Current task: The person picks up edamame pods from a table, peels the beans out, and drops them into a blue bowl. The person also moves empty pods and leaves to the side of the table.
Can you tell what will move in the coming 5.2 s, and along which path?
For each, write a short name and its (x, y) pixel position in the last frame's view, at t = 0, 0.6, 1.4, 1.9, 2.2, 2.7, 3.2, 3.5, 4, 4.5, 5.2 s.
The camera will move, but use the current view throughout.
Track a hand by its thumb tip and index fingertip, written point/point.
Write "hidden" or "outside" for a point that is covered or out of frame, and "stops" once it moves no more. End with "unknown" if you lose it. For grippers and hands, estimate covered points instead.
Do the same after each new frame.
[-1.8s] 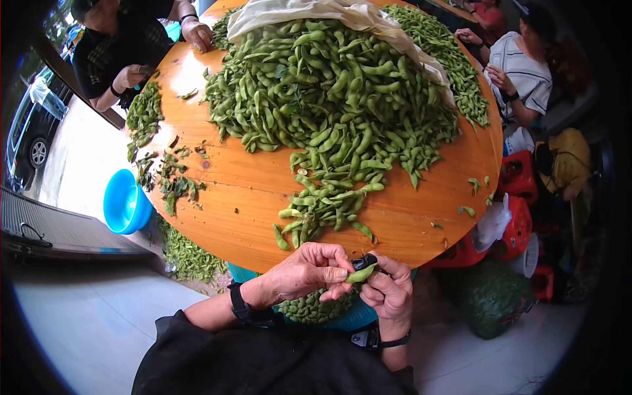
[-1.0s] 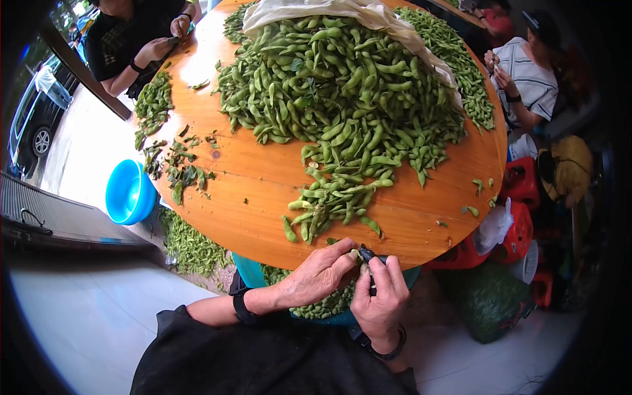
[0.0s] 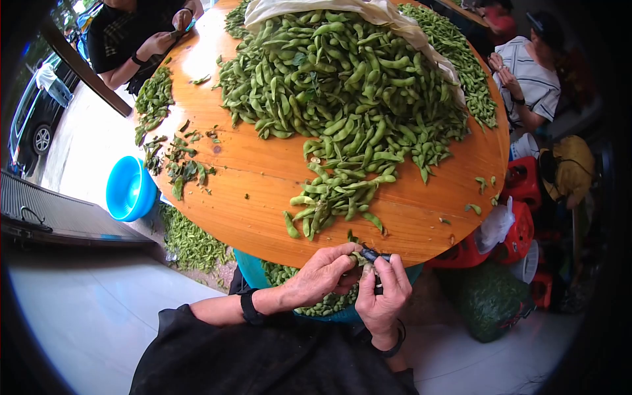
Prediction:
black pod peeling tool: (371, 257) (473, 290) (378, 250) (374, 254) (380, 249) (378, 249) (373, 261) (369, 275) (365, 266) (378, 261) (411, 261)
green edamame pod: (360, 260) (453, 277) hidden hidden hidden hidden hidden hidden hidden hidden hidden
green edamame pod: hidden hidden (371, 243) (371, 256) (376, 252) (375, 252) (368, 260) (357, 265) (357, 259) (362, 260) hidden
left hand: (350, 260)/(368, 261) (354, 226)/(353, 215) (361, 254)/(357, 246) (358, 251)/(354, 246) (367, 252)/(362, 253) (366, 252)/(358, 262) (356, 273)/(348, 263) (351, 268)/(332, 274) (346, 259)/(345, 267) (351, 265)/(363, 266) (350, 220)/(360, 213)
right hand: (368, 269)/(373, 259) (472, 292)/(478, 281) (375, 256)/(367, 243) (381, 263)/(374, 246) (378, 259)/(373, 249) (378, 261)/(374, 254) (373, 268)/(371, 268) (360, 276)/(359, 272) (363, 272)/(365, 262) (373, 271)/(377, 262) (410, 270)/(409, 259)

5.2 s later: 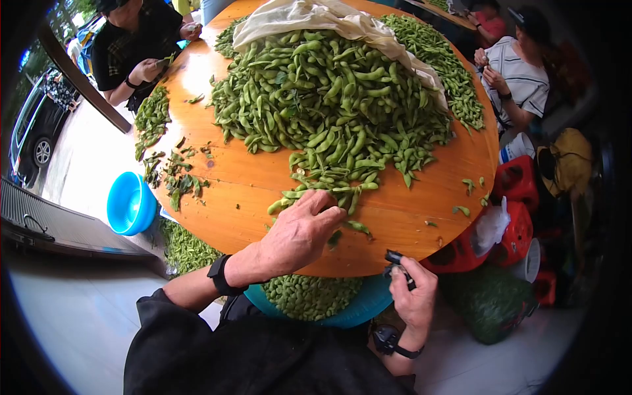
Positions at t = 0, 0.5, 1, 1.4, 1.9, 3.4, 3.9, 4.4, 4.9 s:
black pod peeling tool: (396, 263) (355, 249) (363, 257) (360, 266) (356, 250) (365, 266) (454, 300) (370, 281) (425, 230)
green edamame pod: hidden (355, 247) (355, 263) (351, 263) (347, 249) (350, 267) (406, 311) hidden hidden
left hand: (332, 225)/(341, 217) (331, 255)/(341, 248) (345, 265)/(350, 252) (345, 271)/(352, 251) (346, 254)/(365, 237) (341, 269)/(350, 275) (325, 274)/(337, 248) (351, 243)/(367, 224) (346, 234)/(356, 225)
right hand: (395, 272)/(394, 261) (362, 253)/(351, 245) (361, 267)/(357, 259) (354, 272)/(355, 264) (349, 261)/(354, 251) (359, 276)/(362, 267) (444, 316)/(446, 303) (368, 290)/(367, 282) (424, 235)/(421, 227)

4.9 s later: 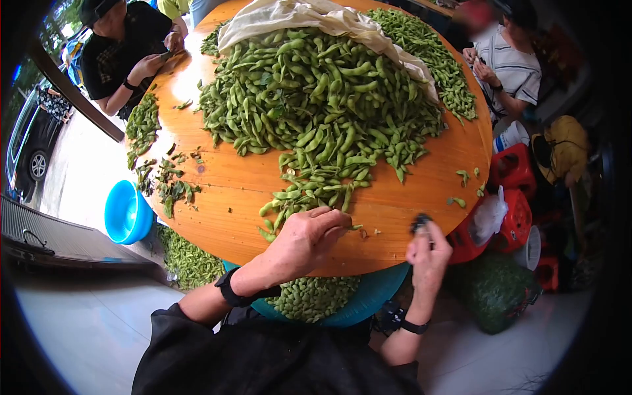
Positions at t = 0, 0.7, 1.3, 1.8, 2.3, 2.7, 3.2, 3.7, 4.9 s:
black pod peeling tool: (421, 224) (364, 249) (364, 251) (360, 259) (352, 256) (356, 256) (365, 256) (436, 274) (360, 258)
green edamame pod: (354, 227) (357, 253) (359, 258) (348, 269) (341, 258) (345, 261) (352, 265) hidden hidden
left hand: (339, 233)/(348, 223) (345, 255)/(346, 257) (349, 270)/(354, 252) (345, 259)/(334, 276) (341, 260)/(347, 263) (338, 266)/(342, 258) (338, 275)/(349, 270) (317, 220)/(327, 207) (340, 269)/(341, 267)
right hand: (420, 230)/(416, 221) (366, 260)/(358, 249) (364, 261)/(358, 253) (362, 265)/(358, 260) (352, 266)/(353, 255) (352, 269)/(356, 260) (364, 265)/(364, 260) (436, 279)/(435, 273) (361, 268)/(354, 259)

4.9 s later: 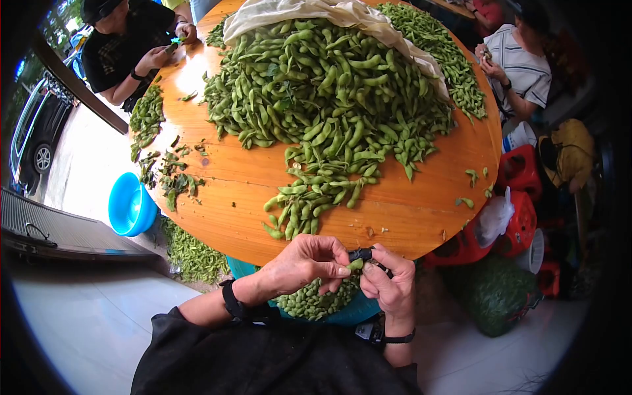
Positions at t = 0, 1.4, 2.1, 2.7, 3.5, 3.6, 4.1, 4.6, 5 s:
black pod peeling tool: (365, 257) (357, 250) (465, 279) (375, 239) (365, 244) (365, 243) (364, 249) (362, 244) (368, 248)
green edamame pod: (355, 265) (347, 250) (458, 282) hidden hidden hidden hidden hidden hidden
green edamame pod: (354, 197) (354, 197) (354, 196) (368, 240) (356, 254) (356, 252) (363, 263) (361, 245) (363, 248)
left hand: (345, 268)/(346, 265) (342, 251)/(358, 247) (352, 225)/(350, 214) (351, 251)/(349, 242) (349, 251)/(347, 259) (351, 256)/(346, 266) (353, 263)/(351, 274) (352, 254)/(344, 262) (356, 257)/(350, 271)
right hand: (367, 267)/(360, 258) (355, 260)/(358, 252) (462, 286)/(463, 275) (377, 249)/(370, 237) (368, 255)/(361, 245) (365, 254)/(360, 244) (365, 258)/(361, 243) (365, 258)/(357, 241) (369, 259)/(363, 247)

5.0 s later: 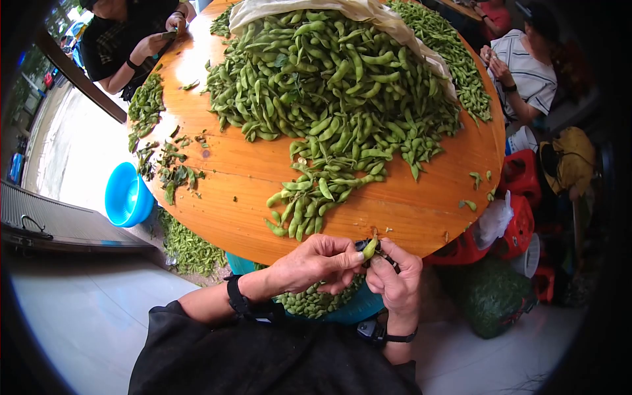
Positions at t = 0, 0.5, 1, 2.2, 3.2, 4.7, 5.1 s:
black pod peeling tool: (373, 249) (374, 256) (371, 249) (364, 253) (366, 246) (362, 251) (355, 239)
green edamame pod: (369, 249) (360, 245) (360, 265) (354, 277) (353, 269) hidden hidden
edamame pods on a stem: hidden hidden hidden hidden hidden (339, 220) (361, 225)
left hand: (363, 258)/(355, 271) (355, 257)/(355, 248) (357, 269)/(353, 260) (349, 272)/(346, 270) (350, 256)/(342, 268) (321, 229)/(317, 223) (345, 246)/(341, 246)
right hand: (374, 260)/(369, 247) (369, 263)/(368, 256) (360, 261)/(366, 248) (356, 268)/(358, 244) (356, 260)/(358, 242) (362, 261)/(359, 248) (365, 245)/(354, 239)

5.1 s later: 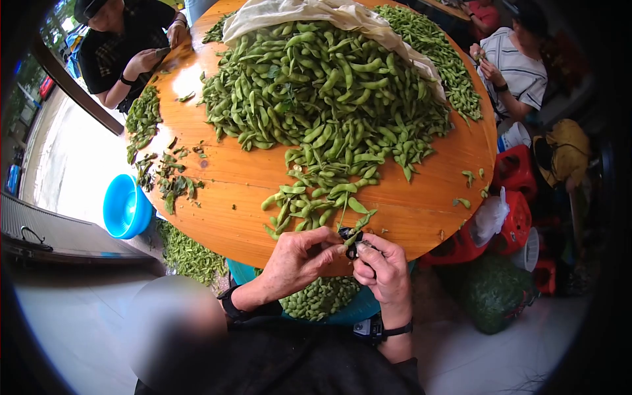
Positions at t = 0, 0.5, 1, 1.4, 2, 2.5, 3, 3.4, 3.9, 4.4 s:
black pod peeling tool: (352, 241) (356, 246) (362, 248) (369, 256) (372, 260) (375, 256) (392, 262) (382, 262) (376, 259) (375, 266)
edamame pods on a stem: (357, 227) (364, 240) (367, 243) (366, 246) (367, 243) (375, 254) (375, 250) (377, 254) (375, 255) (374, 266)
left hand: (342, 247)/(338, 248) (346, 251)/(342, 250) (356, 259)/(348, 251) (353, 252)/(335, 262) (348, 258)/(346, 267) (337, 267)/(350, 270) (364, 266)/(363, 258) (365, 272)/(365, 266) (356, 267)/(365, 260) (361, 268)/(360, 249)
right hand: (362, 246)/(351, 240) (364, 253)/(353, 248) (366, 255)/(357, 253) (365, 261)/(357, 260) (362, 259)/(362, 249) (372, 268)/(373, 256) (393, 272)/(392, 261) (377, 271)/(375, 262) (373, 269)/(368, 259) (381, 272)/(374, 265)

